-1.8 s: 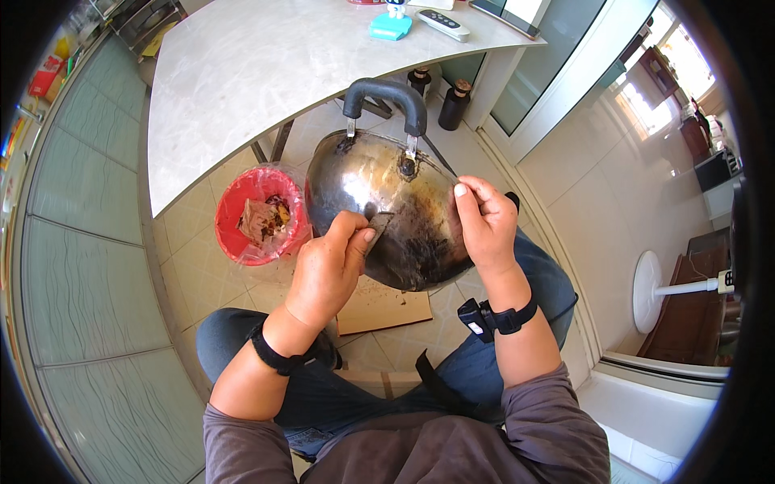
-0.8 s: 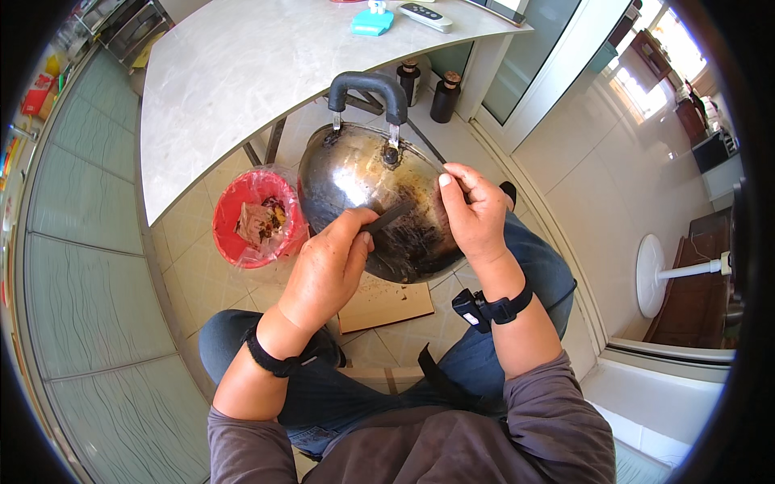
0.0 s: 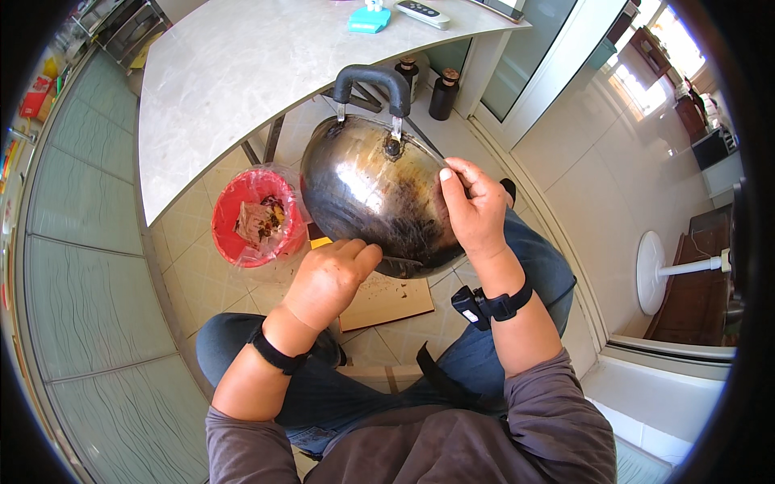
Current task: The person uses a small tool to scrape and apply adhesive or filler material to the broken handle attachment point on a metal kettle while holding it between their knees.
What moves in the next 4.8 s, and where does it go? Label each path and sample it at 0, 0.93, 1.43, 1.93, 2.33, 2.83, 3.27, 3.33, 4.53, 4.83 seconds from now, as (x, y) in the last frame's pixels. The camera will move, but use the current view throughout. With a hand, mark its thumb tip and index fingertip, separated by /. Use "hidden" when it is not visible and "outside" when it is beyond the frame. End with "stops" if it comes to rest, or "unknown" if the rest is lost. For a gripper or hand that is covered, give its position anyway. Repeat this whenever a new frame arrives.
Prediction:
small flat metal scraper blade: (397, 261) hidden hidden hidden hidden hidden hidden hidden (397, 253) (355, 220)
left hand: (366, 264)/(370, 257) (368, 281)/(374, 276) (367, 275)/(381, 264) (373, 275)/(384, 261) (371, 277)/(385, 261) (375, 277)/(386, 266) (373, 284)/(383, 275) (374, 286)/(384, 277) (370, 271)/(377, 259) (350, 244)/(350, 241)

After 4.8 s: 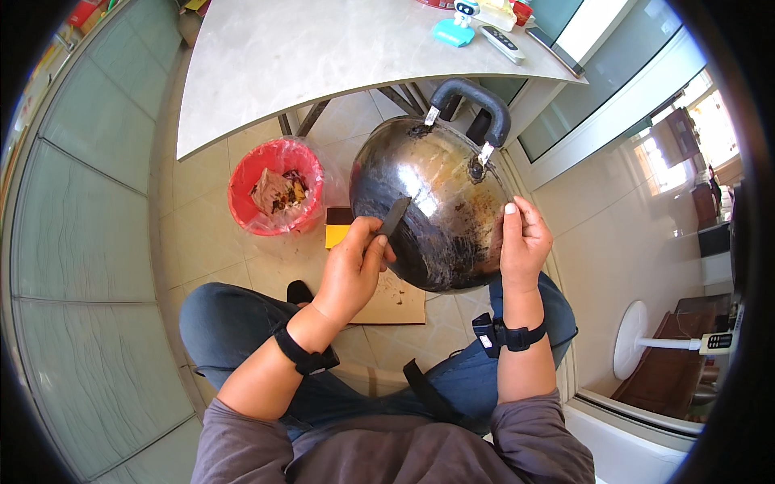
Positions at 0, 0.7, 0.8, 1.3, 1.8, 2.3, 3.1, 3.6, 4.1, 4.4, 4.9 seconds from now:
scorched steel pot with black handle: (430, 203) (440, 204) (445, 205) (456, 225) (462, 235) (466, 237) (458, 243) stops
small flat metal scraper blade: (394, 218) (369, 190) (359, 189) (401, 203) (375, 207) (389, 212) (369, 210) (371, 211) hidden hidden hidden
left hand: (383, 240)/(383, 236) (371, 213)/(369, 212) (360, 209)/(358, 206) (390, 220)/(387, 210) (367, 222)/(363, 211) (385, 245)/(387, 229) (364, 217)/(362, 214) (367, 213)/(364, 216) (371, 210)/(370, 212) (375, 211)/(372, 212) (369, 214)/(366, 214)
right hand: (506, 208)/(508, 198) (516, 214)/(517, 204) (520, 217)/(520, 207) (534, 238)/(534, 222) (544, 206)/(544, 209) (550, 209)/(550, 212) (544, 206)/(545, 210) (541, 203)/(543, 206) (541, 209)/(543, 212) stops

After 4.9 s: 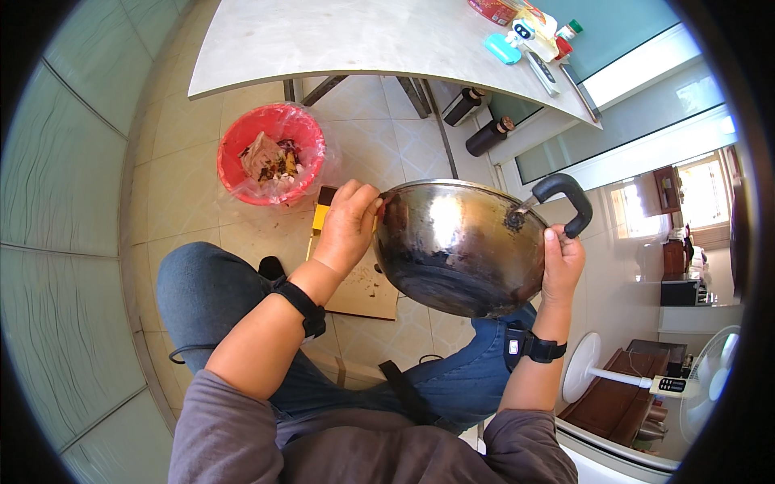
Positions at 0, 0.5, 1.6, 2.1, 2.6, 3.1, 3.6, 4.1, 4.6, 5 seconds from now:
scorched steel pot with black handle: (460, 247) (462, 251) (460, 250) (459, 252) (454, 252) (452, 251) (452, 252) (452, 251) (445, 258) (439, 258)
left hand: (376, 201)/(374, 201) (380, 205)/(376, 205) (383, 201)/(382, 199) (386, 203)/(387, 200) (387, 199)/(385, 196) (379, 199)/(381, 197) (387, 199)/(391, 197) (376, 203)/(382, 199) (401, 210)/(413, 206) (393, 213)/(403, 210)
right hand: (545, 231)/(544, 231) (548, 236)/(547, 237) (542, 237)/(542, 238) (540, 241)/(539, 242) (533, 237)/(535, 239) (533, 235)/(534, 236) (530, 237)/(532, 237) (531, 234)/(532, 235) (509, 236)/(512, 237) (496, 234)/(500, 235)

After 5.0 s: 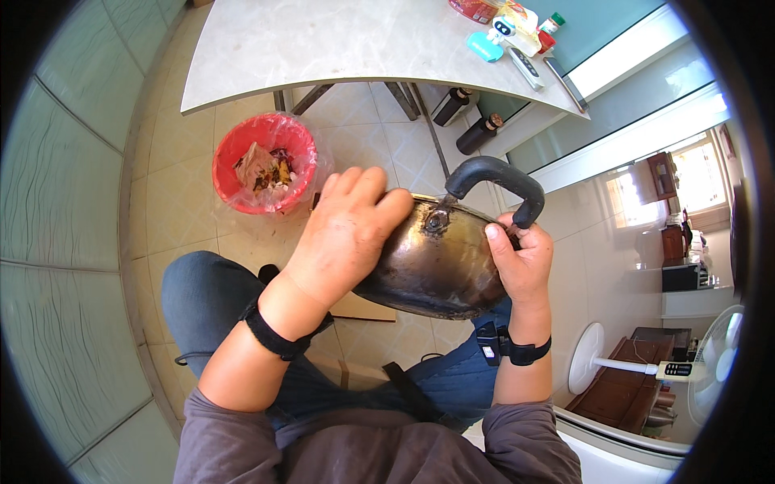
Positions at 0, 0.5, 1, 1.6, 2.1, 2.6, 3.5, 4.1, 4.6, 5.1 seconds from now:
scorched steel pot with black handle: (432, 257) (434, 262) (433, 261) (432, 262) (427, 254) (426, 253) (437, 230) (419, 244) (433, 255) (427, 264)
small flat metal scraper blade: hidden (400, 199) (406, 205) (410, 208) (391, 192) (385, 191) (385, 177) (368, 188) (391, 211) (389, 215)
left hand: (385, 214)/(393, 211) (394, 208)/(384, 203) (398, 209)/(386, 208) (405, 211)/(390, 212) (387, 192)/(371, 201) (380, 188)/(365, 198) (373, 176)/(373, 178) (358, 178)/(352, 181) (384, 206)/(379, 201) (387, 210)/(387, 205)
right hand: (487, 229)/(491, 230) (489, 242)/(494, 241) (482, 245)/(492, 244) (480, 248)/(488, 247) (469, 235)/(477, 235) (469, 235)/(478, 238) (477, 206)/(481, 207) (458, 213)/(467, 216) (479, 226)/(485, 227) (465, 238)/(472, 230)

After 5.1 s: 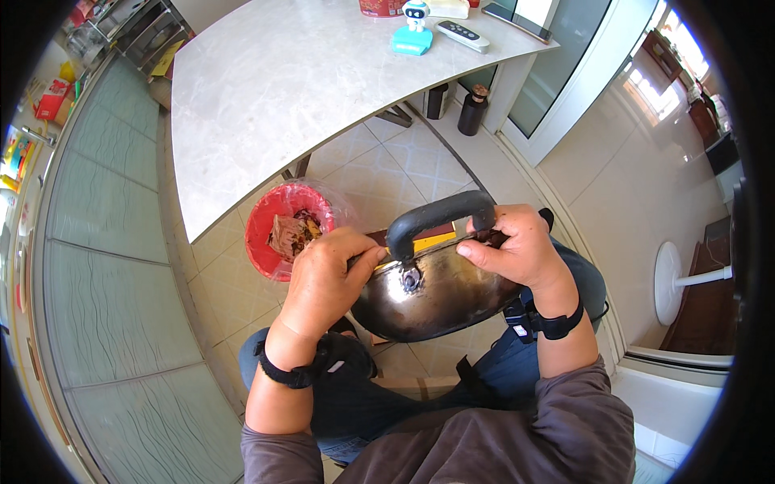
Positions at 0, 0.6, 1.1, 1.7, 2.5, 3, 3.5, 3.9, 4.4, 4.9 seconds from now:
scorched steel pot with black handle: (434, 288) (444, 279) (443, 278) stops
small flat metal scraper blade: (385, 257) (382, 253) (384, 251) (388, 247) (384, 245) (391, 245) (384, 245) (386, 243) stops
right hand: (460, 251)/(468, 237) (478, 235)/(487, 231) (477, 235)/(486, 231) (472, 235)/(478, 229) (477, 233)/(484, 227) (472, 238)/(479, 230) stops

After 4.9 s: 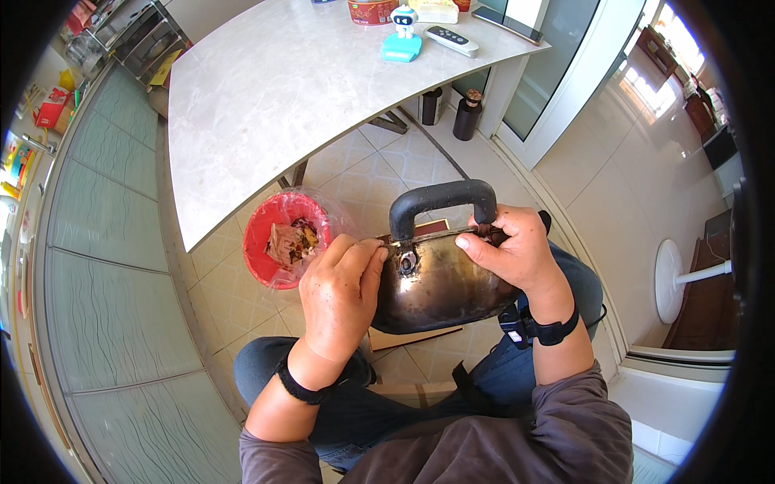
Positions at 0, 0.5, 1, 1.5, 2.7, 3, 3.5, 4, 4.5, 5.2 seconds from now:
scorched steel pot with black handle: (431, 280) (432, 282) (434, 279) (433, 279) (430, 282) (430, 281) (429, 276) (425, 259) (431, 254) (432, 254)
small flat metal scraper blade: (381, 249) (379, 247) (379, 248) hidden hidden hidden hidden (369, 217) (378, 214) (372, 203)
left hand: (378, 252)/(375, 248) (367, 248)/(364, 243) (368, 251)/(365, 246) (378, 251)/(376, 245) (379, 245)/(377, 239) (376, 245)/(374, 238) (371, 245)/(373, 232) (353, 214)/(355, 208) (365, 219)/(366, 213) (357, 210)/(361, 204)
right hand: (461, 242)/(470, 233) (462, 242)/(471, 237) (463, 241)/(470, 231) (461, 240)/(470, 232) (457, 244)/(467, 237) (455, 243)/(464, 236) (449, 235)/(459, 228) (433, 211)/(443, 204) (440, 203)/(451, 201) (442, 205)/(451, 199)

